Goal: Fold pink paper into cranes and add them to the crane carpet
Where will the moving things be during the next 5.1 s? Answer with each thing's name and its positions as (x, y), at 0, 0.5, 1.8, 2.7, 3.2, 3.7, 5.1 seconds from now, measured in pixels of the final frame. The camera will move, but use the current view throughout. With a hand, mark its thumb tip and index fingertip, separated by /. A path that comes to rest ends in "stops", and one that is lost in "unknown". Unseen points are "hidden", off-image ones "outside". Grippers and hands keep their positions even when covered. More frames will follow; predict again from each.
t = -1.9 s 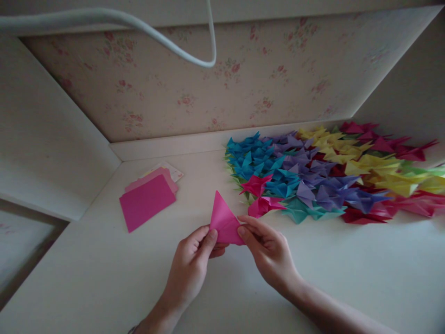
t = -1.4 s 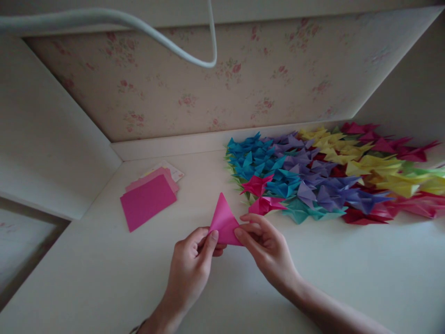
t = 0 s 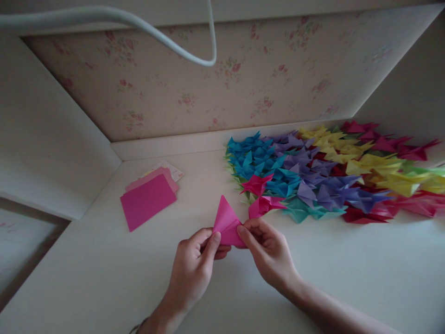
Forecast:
folded pink origami paper: (227, 225) (226, 226) (218, 220) (229, 236) (232, 234) (247, 248) (240, 243)
left hand: (222, 232)/(227, 245) (222, 233)/(225, 241) (211, 222)/(214, 227) (217, 228)/(219, 242) (218, 226)/(219, 231) (229, 236)/(233, 238) (230, 232)/(228, 229)
right hand: (239, 227)/(241, 236) (237, 228)/(240, 226) (242, 227)/(238, 229) (245, 234)/(240, 243) (246, 239)/(244, 218) (238, 244)/(241, 216) (243, 242)/(239, 241)

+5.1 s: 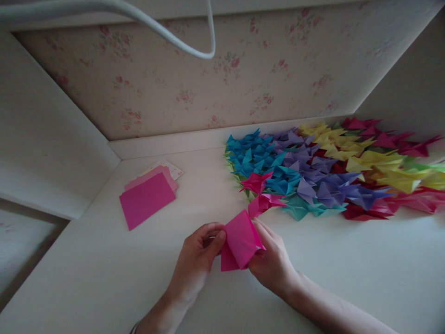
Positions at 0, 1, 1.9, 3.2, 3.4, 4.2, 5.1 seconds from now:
folded pink origami paper: (240, 241) (229, 247) (223, 244) (226, 248) (227, 249) (229, 258) (233, 263)
left hand: (229, 230)/(228, 227) (216, 227)/(218, 224) (211, 222)/(209, 215) (217, 227)/(216, 240) (218, 228)/(218, 237) (220, 231)/(218, 248) (227, 235)/(230, 244)
right hand: (243, 240)/(238, 239) (247, 230)/(234, 224) (234, 235)/(235, 248) (234, 232)/(229, 232) (231, 233)/(231, 239) (229, 236)/(225, 238) (233, 237)/(231, 247)

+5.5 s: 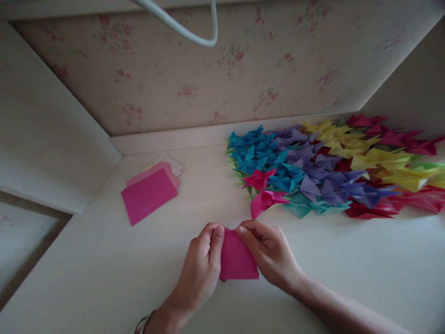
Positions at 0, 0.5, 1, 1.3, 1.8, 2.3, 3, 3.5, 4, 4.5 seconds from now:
folded pink origami paper: (236, 255) (236, 248) (236, 248) (234, 251) (237, 259) (228, 246) (235, 235) (231, 232) stops
left hand: (223, 227)/(226, 239) (215, 221)/(214, 241) (227, 227)/(229, 245) (226, 228)/(226, 250) (231, 229)/(228, 253) (218, 219)/(220, 231) (220, 228)/(221, 212) (218, 228)/(223, 214) (223, 235)/(222, 215) (229, 248)/(234, 226)
right hand: (238, 228)/(237, 240) (242, 223)/(241, 234) (242, 223)/(241, 235) (239, 225)/(241, 239) (237, 230)/(236, 242) (240, 226)/(228, 224) (248, 217)/(240, 218) (255, 222)/(240, 215) (246, 235)/(240, 211) (246, 237)/(243, 220)

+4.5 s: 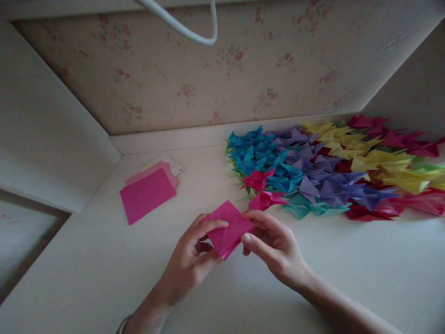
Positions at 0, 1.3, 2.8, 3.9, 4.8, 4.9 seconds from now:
folded pink origami paper: (227, 230) (226, 231) (236, 241) (233, 244) (236, 248) (237, 249)
left hand: (225, 249)/(230, 227) (222, 246)/(233, 232) (229, 238)/(237, 233) (224, 237)/(229, 220) (239, 243)/(244, 226) (238, 244)/(245, 228)
right hand: (243, 238)/(240, 221) (239, 239)/(232, 234) (244, 222)/(248, 232) (234, 229)/(229, 221) (232, 226)/(226, 227) (232, 226)/(228, 229)

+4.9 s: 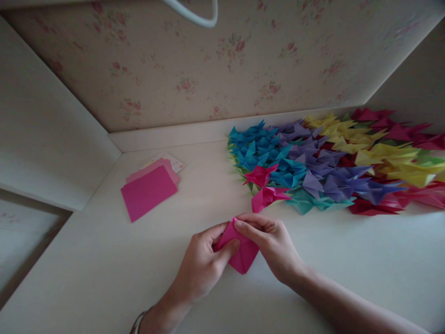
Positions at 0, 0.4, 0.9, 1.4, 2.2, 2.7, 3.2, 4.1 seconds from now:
folded pink origami paper: (241, 244) (240, 251) (229, 245) (225, 241) (218, 234) (223, 238) (233, 233) (229, 222)
left hand: (242, 239)/(248, 224) (241, 245)/(247, 230) (234, 236)/(231, 225) (228, 229)/(224, 217) (220, 222)/(215, 211) (226, 227)/(222, 215) (226, 226)/(233, 220) (222, 226)/(226, 232)
right hand: (235, 222)/(231, 225) (236, 222)/(235, 233) (231, 232)/(230, 228) (235, 230)/(231, 221) (238, 230)/(234, 221) (246, 231)/(242, 220) (244, 222)/(242, 215) (244, 224)/(240, 230)

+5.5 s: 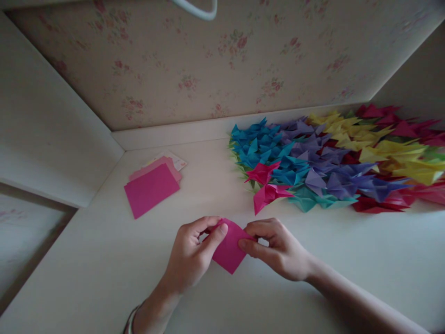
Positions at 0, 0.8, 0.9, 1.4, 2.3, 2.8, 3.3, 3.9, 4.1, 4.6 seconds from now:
folded pink origami paper: (229, 245) (230, 234) (232, 235) (234, 246) (240, 250) (242, 249) (242, 241) (239, 237) (238, 241) (235, 242)
left hand: (227, 227)/(231, 232) (229, 228)/(238, 232) (229, 230)/(239, 235) (232, 238)/(240, 228) (228, 245)/(232, 236) (229, 250)/(241, 243) (229, 242)/(248, 242) (235, 237)/(241, 227) (235, 235)/(243, 228) (234, 236)/(241, 233)
right hand: (239, 241)/(249, 258) (245, 230)/(242, 244) (247, 230)/(238, 238) (246, 232)/(236, 232) (256, 235)/(246, 234) (258, 233)/(253, 239) (242, 231)/(239, 232) (241, 231)/(237, 231) (241, 231)/(237, 232) (239, 232)/(235, 234)

